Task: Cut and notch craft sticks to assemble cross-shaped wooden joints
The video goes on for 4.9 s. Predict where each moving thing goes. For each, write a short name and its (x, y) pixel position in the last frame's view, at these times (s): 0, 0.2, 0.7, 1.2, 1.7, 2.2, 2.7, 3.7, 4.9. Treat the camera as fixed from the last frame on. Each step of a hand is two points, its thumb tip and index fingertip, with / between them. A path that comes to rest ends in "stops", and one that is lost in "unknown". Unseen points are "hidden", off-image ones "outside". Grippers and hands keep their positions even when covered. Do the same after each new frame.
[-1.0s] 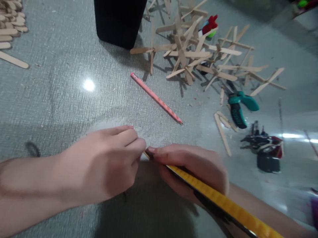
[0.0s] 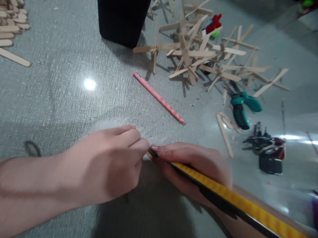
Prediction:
yellow utility knife: (216, 192) (219, 196) (222, 189) (228, 182) (270, 178) (274, 180) (262, 192) (224, 179) (222, 181)
notched wooden craft stick: (148, 154) (147, 154) (148, 154) (148, 154) (144, 156) (149, 137) (154, 140) (144, 144) (144, 144)
left hand: (137, 154)/(127, 168) (137, 153)/(128, 166) (135, 154)/(127, 167) (136, 153)/(127, 163) (138, 151)/(140, 141) (142, 152)/(149, 143) (141, 143)/(148, 143) (138, 140)/(136, 150) (135, 138)/(123, 154)
right hand: (161, 162)/(157, 165) (161, 163)/(157, 167) (164, 160)/(161, 165) (167, 157)/(164, 163) (181, 143)/(183, 146) (183, 139)/(179, 140) (166, 153)/(172, 154) (161, 151)/(158, 156) (162, 155)/(157, 160)

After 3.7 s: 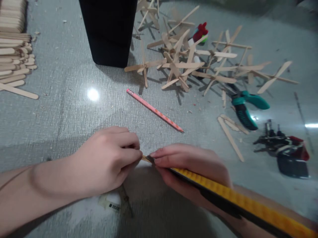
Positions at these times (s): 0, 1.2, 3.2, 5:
yellow utility knife: (221, 195) (219, 197) (207, 199) hidden
left hand: (137, 154)/(137, 164) (134, 152)/(124, 169) (131, 152)/(122, 169) (132, 152)/(121, 171)
right hand: (160, 164)/(156, 172) (161, 168)/(155, 175) (156, 169)/(154, 177) unknown

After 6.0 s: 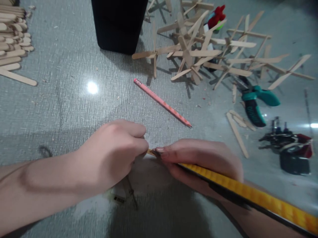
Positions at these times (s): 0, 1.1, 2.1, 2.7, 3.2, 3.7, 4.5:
yellow utility knife: (229, 188) (291, 199) (156, 113) (169, 119) stops
notched wooden craft stick: (149, 151) (151, 157) hidden hidden (77, 153) (87, 116) (95, 119)
clear plastic triangle ruler: (122, 196) (122, 196) (122, 196) (122, 196) (122, 196) (122, 173) hidden
left hand: (138, 146)/(127, 163) (144, 143)/(141, 146) unknown
right hand: (168, 162)/(164, 167) (193, 140)/(189, 142) (167, 117)/(174, 103) unknown

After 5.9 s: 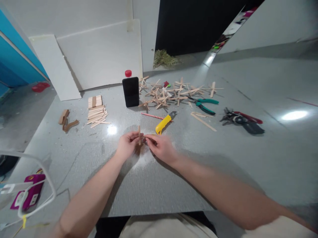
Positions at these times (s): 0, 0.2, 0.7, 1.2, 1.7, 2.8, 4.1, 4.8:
yellow utility knife: (165, 122) (165, 122) (165, 122) (165, 122) (165, 122) (179, 138) (163, 148) (162, 150)
notched wooden craft stick: (140, 135) (140, 134) (140, 134) (140, 135) (139, 134) (141, 140) (140, 143) (139, 143)
clear plastic triangle ruler: (151, 137) (150, 137) (149, 138) (149, 138) hidden (196, 138) stops
left hand: (141, 139)/(142, 134) (142, 138)/(143, 135) (143, 139)/(143, 135) (143, 138)/(143, 135) (142, 138)/(142, 133) (135, 140)/(138, 142) (137, 142)/(138, 144) (137, 141)/(139, 144)
right hand: (146, 140)/(141, 139) (146, 140)/(140, 139) (145, 141)/(139, 140) (146, 140)/(140, 138) (180, 135)/(172, 130) (164, 136)/(168, 130) (147, 145)/(140, 141) (147, 146)/(141, 143)

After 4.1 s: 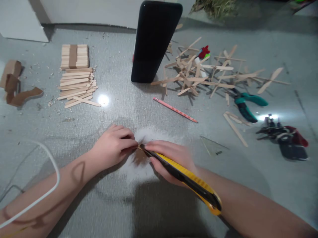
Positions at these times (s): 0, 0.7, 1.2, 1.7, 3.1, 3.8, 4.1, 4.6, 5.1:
yellow utility knife: (181, 175) (178, 177) (176, 182) (171, 186) (176, 180) (176, 182) (175, 186) (178, 181) (174, 184)
left hand: (136, 145)/(137, 146) (136, 145)/(137, 147) (137, 162)/(136, 147) (143, 165)/(138, 146) (143, 173)/(136, 146) stops
right hand: (153, 156)/(144, 151) (151, 158)/(145, 155) (150, 158)/(140, 156) (146, 158)/(138, 156) (150, 156)/(145, 156) (148, 157)/(142, 157) (149, 159)/(142, 159) (152, 156)/(146, 156) (148, 158)/(141, 157)

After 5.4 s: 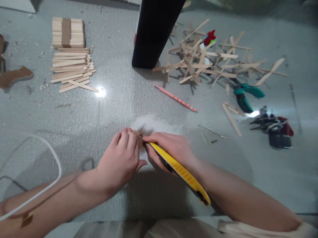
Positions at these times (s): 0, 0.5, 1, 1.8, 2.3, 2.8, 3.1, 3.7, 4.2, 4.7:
yellow utility knife: (177, 169) (195, 165) (182, 142) (159, 146) (155, 156) (162, 153) (162, 153) (162, 153) (162, 115) (173, 109)
notched wooden craft stick: (137, 134) (141, 136) (145, 129) (134, 128) (135, 137) (109, 122) (101, 111) (95, 103) (105, 104) (126, 112)
plain wooden craft stick: (83, 86) (83, 86) (83, 86) (83, 86) (83, 86) (83, 86) (79, 85) (130, 110) (149, 119) (158, 115)
left hand: (145, 158)/(135, 136) (138, 144)/(134, 136) (133, 129)/(136, 127) (136, 136)/(133, 132) (136, 145)/(133, 139) (111, 129)/(112, 127) (106, 122)/(108, 115) (104, 115)/(101, 108) (112, 113)/(108, 107) (130, 121)/(126, 111)
right hand: (148, 144)/(142, 146) (156, 141)/(150, 139) (155, 126)/(156, 122) (163, 131)/(156, 127) (145, 131)/(140, 129) unknown

